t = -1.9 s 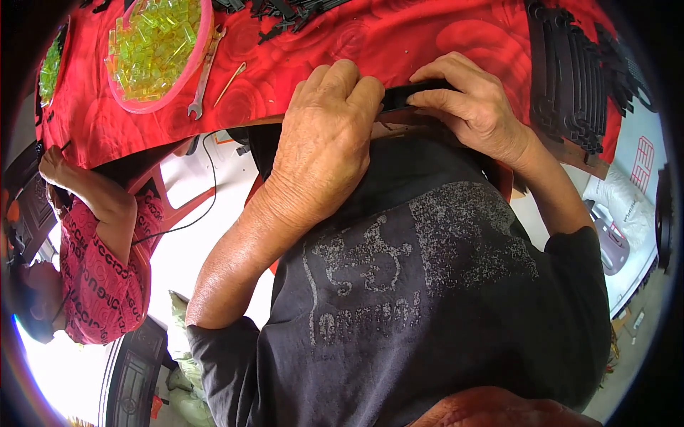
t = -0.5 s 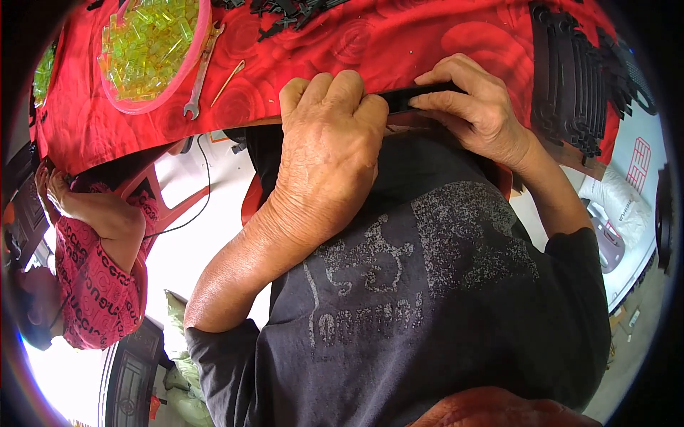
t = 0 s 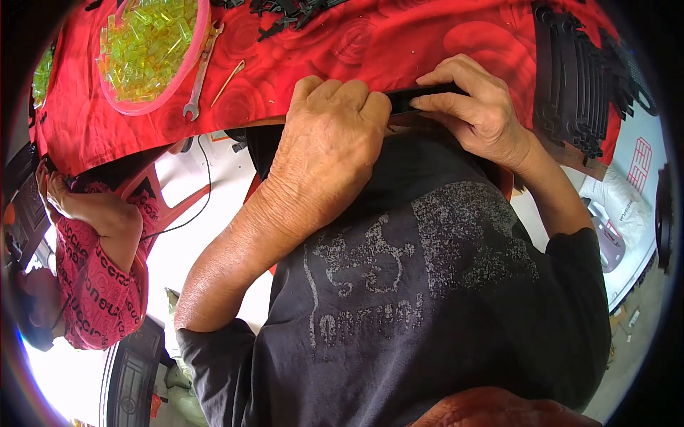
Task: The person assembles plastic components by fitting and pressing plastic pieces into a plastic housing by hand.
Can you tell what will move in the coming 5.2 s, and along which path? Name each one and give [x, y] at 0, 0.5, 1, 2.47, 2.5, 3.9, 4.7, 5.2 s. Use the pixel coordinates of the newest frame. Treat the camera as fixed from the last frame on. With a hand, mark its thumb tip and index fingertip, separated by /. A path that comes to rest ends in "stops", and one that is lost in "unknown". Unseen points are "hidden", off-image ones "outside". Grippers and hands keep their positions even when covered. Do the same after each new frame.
long black plastic housing: [395, 101] [397, 102] [401, 104] [396, 108] [395, 108] [393, 108] [387, 122] [396, 150]
thin black rod tool: hidden hidden hidden hidden hidden hidden [342, 90] [357, 107]
left hand: [375, 124]/[372, 116] [375, 121]/[368, 122] [369, 129]/[373, 125] [367, 133]/[367, 133] [365, 135]/[366, 134] [371, 139]/[371, 135] [325, 100]/[324, 104] [346, 117]/[341, 126]
right hand: [427, 110]/[421, 101] [428, 111]/[422, 101] [429, 114]/[423, 102] [430, 116]/[428, 106] [430, 116]/[428, 106] [430, 121]/[422, 109] [430, 129]/[437, 121] [434, 160]/[442, 142]

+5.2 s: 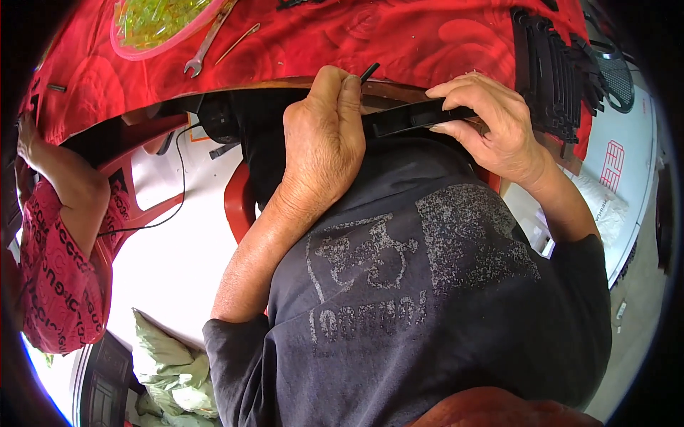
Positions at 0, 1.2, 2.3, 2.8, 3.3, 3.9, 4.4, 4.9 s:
long black plastic housing: [402, 118] [387, 142] [531, 70] [521, 58] [521, 55] hidden hidden hidden
thin black rod tool: [368, 74] [372, 99] [359, 54] [351, 54] [353, 57] [357, 58] [359, 57] [364, 56]
left hand: [357, 82]/[350, 92] [360, 105]/[356, 107] [328, 62]/[336, 74] [327, 64]/[332, 75] [331, 69]/[335, 75] [335, 68]/[337, 76] [342, 69]/[336, 74] [347, 68]/[341, 72]
right hand: [438, 128]/[449, 105] [424, 151]/[409, 141] [541, 76]/[544, 65] [535, 66]/[555, 45] [519, 53]/[543, 31] outside outside outside

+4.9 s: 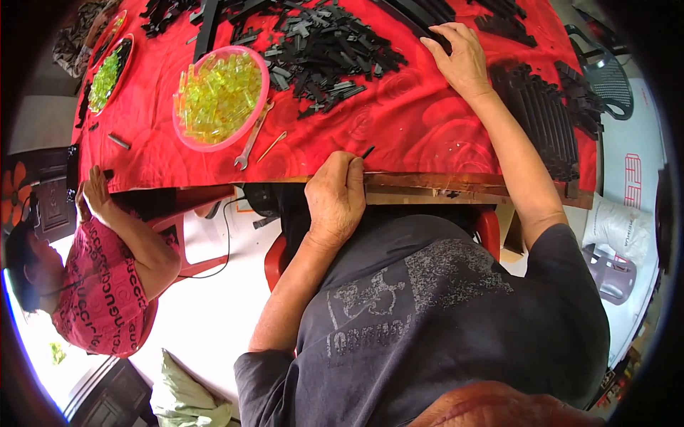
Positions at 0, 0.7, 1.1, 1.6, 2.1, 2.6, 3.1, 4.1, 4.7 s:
long black plastic housing: [413, 20] [426, 53] [411, 115] [399, 131] [385, 129] [388, 126] [405, 130] [419, 134] [409, 132]
thin black rod tool: [367, 154] [343, 147] [324, 141] stops
yellow-green level vial: hidden hidden hidden hidden [310, 95] [373, 126] [389, 129] [402, 139] [400, 140]
left hand: [358, 161]/[354, 165] [334, 132]/[325, 135] [253, 95]/[245, 102] [249, 96]/[235, 108] [308, 114]/[301, 119] [360, 140]/[351, 137] [361, 133]/[363, 127] [386, 133]/[380, 130] [376, 141]/[379, 136]
right hand: [428, 40]/[434, 28] [441, 79]/[451, 79] [439, 142]/[449, 144] [428, 154]/[440, 154] [418, 154]/[411, 123] [418, 141]/[413, 119] [417, 153]/[416, 120] [419, 159]/[429, 128] [416, 157]/[414, 137]

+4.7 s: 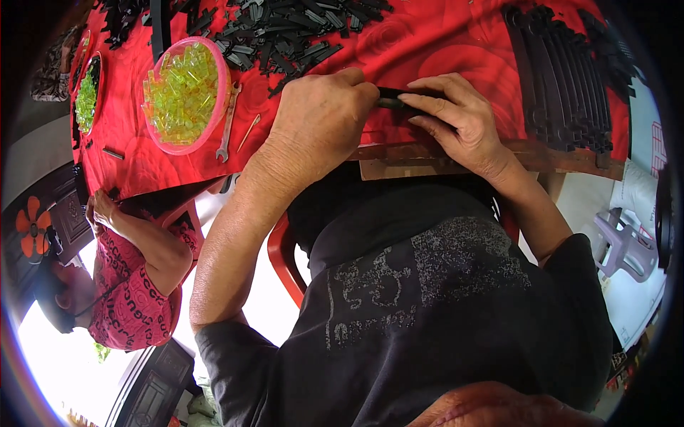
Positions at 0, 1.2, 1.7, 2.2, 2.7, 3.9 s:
long black plastic housing: [389, 98] [378, 100] [377, 90] [390, 75] [396, 74] [383, 87]
left hand: [359, 107]/[362, 101] [361, 122]/[365, 110] [354, 119]/[349, 104] [378, 109]/[365, 97] [387, 102]/[374, 89] [369, 82]/[360, 84]
right hand: [412, 120]/[405, 97] [402, 99]/[397, 72] [402, 96]/[397, 79] [407, 88]/[393, 76] [406, 87]/[398, 79] [409, 108]/[407, 103]

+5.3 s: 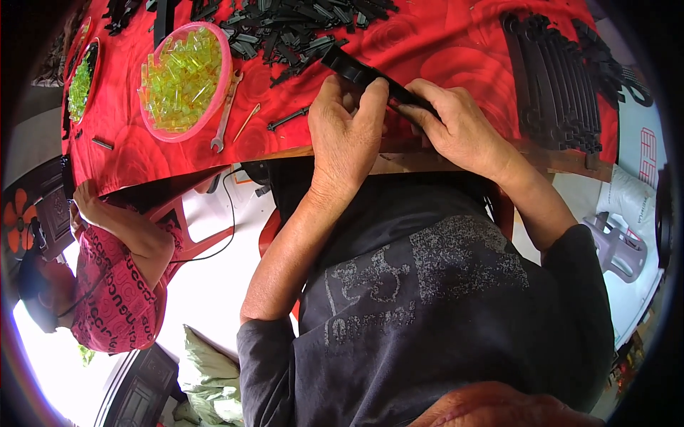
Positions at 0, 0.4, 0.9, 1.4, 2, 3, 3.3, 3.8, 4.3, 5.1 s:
long black plastic housing: [393, 90] [393, 87] [407, 92] [413, 88] [422, 88] [412, 97] [413, 101] [424, 111] [425, 113] [430, 114]
small black plastic insert: hidden hidden hidden hidden hidden [400, 82] [407, 101] [419, 111] stops
left hand: [380, 83]/[370, 90] [379, 78]/[375, 81] [391, 84]/[381, 88] [389, 74]/[377, 84] [308, 25]/[316, 11] [397, 84]/[396, 77] [394, 95]/[391, 88] [403, 104]/[396, 98] stops
right hand: [403, 108]/[403, 99] [416, 113]/[406, 102] [406, 105]/[404, 102] [408, 99]/[405, 100] [429, 95]/[412, 67] [423, 125]/[406, 74] [430, 125]/[415, 76] [443, 117]/[427, 100] [444, 115]/[426, 104] [446, 107]/[427, 106]

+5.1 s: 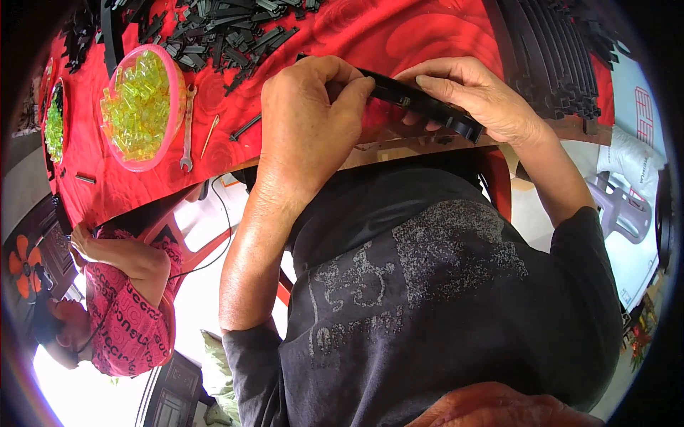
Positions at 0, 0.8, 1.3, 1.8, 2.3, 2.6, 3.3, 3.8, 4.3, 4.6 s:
long black plastic housing: [398, 93] [392, 97] [390, 97] [389, 96] [392, 98] [393, 100] [391, 102] [390, 105] stops
small black plastic insert: [387, 92] [394, 101] [392, 103] [392, 102] [398, 104] [400, 107] [398, 109] [397, 112] [392, 112] [391, 112]
left hand: [362, 83]/[353, 87] [372, 94]/[360, 95] [367, 94]/[357, 98] [365, 93]/[356, 98] [376, 96]/[365, 104] [377, 100]/[365, 106] [374, 101]/[359, 105] [371, 105]/[353, 108] [367, 108]/[348, 107] [364, 110]/[347, 110]
right hand: [415, 83]/[395, 83] [421, 113]/[392, 87] [423, 106]/[399, 92] [420, 106]/[400, 90] [423, 109]/[401, 92] [424, 110]/[402, 93] [417, 107]/[400, 93] [414, 111]/[396, 98] [410, 113]/[392, 98] [409, 113]/[389, 99]

